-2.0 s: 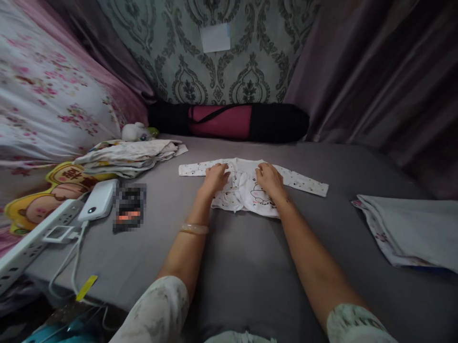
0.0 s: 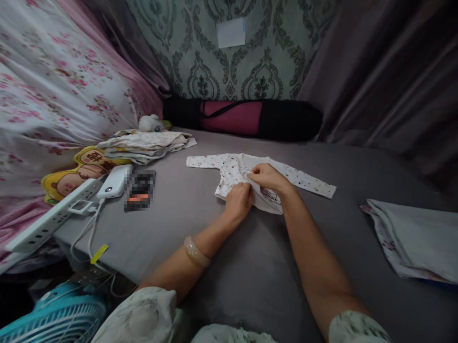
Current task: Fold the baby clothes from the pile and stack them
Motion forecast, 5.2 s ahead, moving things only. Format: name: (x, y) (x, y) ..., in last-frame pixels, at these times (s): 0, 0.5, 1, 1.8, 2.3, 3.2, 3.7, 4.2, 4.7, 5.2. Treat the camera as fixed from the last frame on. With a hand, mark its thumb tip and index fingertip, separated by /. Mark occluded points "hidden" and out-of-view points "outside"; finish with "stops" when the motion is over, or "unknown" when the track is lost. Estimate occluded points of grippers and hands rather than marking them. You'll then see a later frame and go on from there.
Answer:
white long-sleeved baby shirt with hippo print: (250, 182) (249, 181) (247, 179) (241, 180) (240, 178) (248, 180) stops
left hand: (249, 192)/(252, 194) (245, 196)/(251, 197) (222, 184)/(225, 180) (219, 188)/(224, 179) (220, 187)/(224, 182) (251, 184)/(241, 188) (239, 186)/(237, 186) (244, 191)/(246, 184) (237, 188)/(238, 185) (219, 184)/(215, 191)

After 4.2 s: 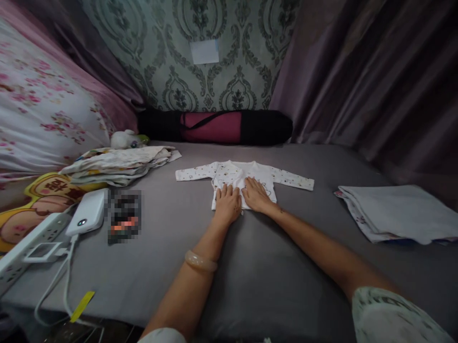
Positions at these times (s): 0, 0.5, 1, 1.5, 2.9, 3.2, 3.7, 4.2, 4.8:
left hand: (239, 197)/(240, 190) (232, 195)/(233, 193) (214, 194)/(210, 202) (215, 201)/(212, 200) (242, 202)/(243, 205) (236, 199)/(239, 194) (205, 193)/(209, 190) (210, 195)/(209, 198) (211, 196)/(210, 197)
right hand: (243, 190)/(245, 180) (268, 195)/(261, 194) (271, 205)/(274, 210) (271, 205)/(266, 199) (246, 169)/(251, 163) (244, 182)/(248, 173) (238, 201)/(236, 204) (216, 191)/(215, 194) (249, 166)/(248, 167)

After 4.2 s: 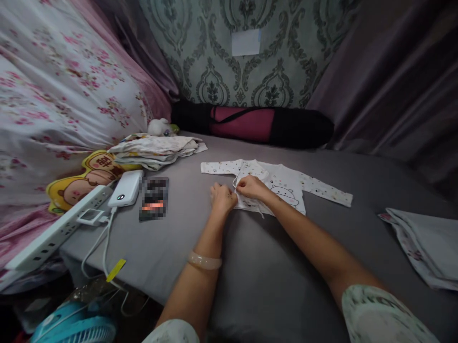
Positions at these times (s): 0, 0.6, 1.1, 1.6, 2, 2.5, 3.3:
left hand: (232, 192)/(231, 195) (234, 193)/(231, 194) (239, 200)/(245, 188) (238, 198)/(245, 190) (238, 198)/(245, 190) (237, 194)/(235, 189) (260, 199)/(260, 191)
right hand: (239, 189)/(237, 192) (277, 168)/(275, 170) (251, 175)/(252, 166) (245, 171)/(248, 163) (272, 167)/(273, 160) (265, 184)/(270, 177) (277, 188)/(286, 179)

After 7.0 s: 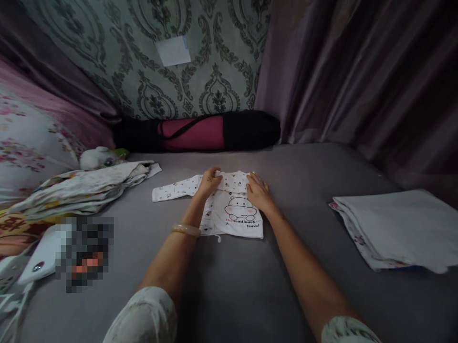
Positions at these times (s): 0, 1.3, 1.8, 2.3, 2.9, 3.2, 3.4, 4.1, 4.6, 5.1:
left hand: (221, 176)/(222, 169) (216, 201)/(219, 192) (212, 198)/(215, 193) (208, 195)/(212, 190) (197, 191)/(201, 188) (197, 191)/(202, 189) (197, 191)/(202, 189) (198, 191)/(203, 189) (193, 190)/(199, 187) (166, 193)/(164, 192)
right hand: (249, 185)/(245, 176) (236, 185)/(243, 176) (217, 188)/(218, 178) (211, 187)/(214, 178) (204, 185)/(210, 174) (202, 185)/(207, 175) (202, 182)/(207, 174) (213, 180)/(217, 172) (225, 175)/(229, 168) (234, 176)/(240, 169)

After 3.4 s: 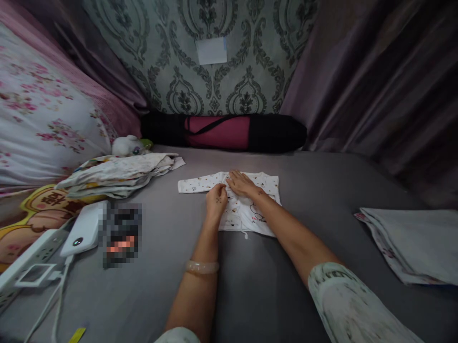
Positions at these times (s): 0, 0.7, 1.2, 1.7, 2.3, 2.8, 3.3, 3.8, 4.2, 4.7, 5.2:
left hand: (224, 188)/(227, 187) (225, 188)/(228, 186) (220, 187)/(224, 185) (193, 187)/(190, 186) (192, 188)/(182, 191) (188, 179)/(184, 178) (189, 173)/(187, 168) (205, 164)/(204, 159) (228, 167)/(231, 164) (226, 183)/(226, 173) (227, 189)/(228, 178)
right hand: (227, 180)/(230, 172) (238, 179)/(240, 172) (250, 176)/(253, 169) (258, 177)/(262, 171) (221, 190)/(221, 192) (218, 191)/(218, 192) (218, 189)/(220, 176) (218, 192)/(218, 175) (253, 166)/(239, 175) (252, 177)/(250, 180) (261, 182)/(261, 181)

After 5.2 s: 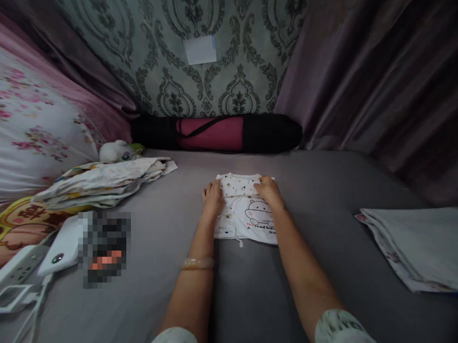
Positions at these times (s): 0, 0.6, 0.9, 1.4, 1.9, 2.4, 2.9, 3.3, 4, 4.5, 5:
left hand: (220, 192)/(222, 181) (235, 185)/(240, 179) (233, 184)/(229, 177) (232, 184)/(221, 176) (233, 180)/(225, 172) (243, 183)/(234, 174) (240, 185)/(236, 177) (241, 192)/(241, 182) (236, 228)/(236, 209) (220, 242)/(222, 233) (214, 237)/(221, 237)
right hand: (256, 184)/(256, 183) (246, 183)/(241, 181) (236, 186)/(237, 180) (245, 185)/(250, 177) (257, 177)/(262, 170) (254, 179)/(262, 173) (246, 185)/(245, 178) (246, 193)/(243, 182) (255, 236)/(247, 217) (277, 248)/(270, 241) (289, 245)/(271, 244)

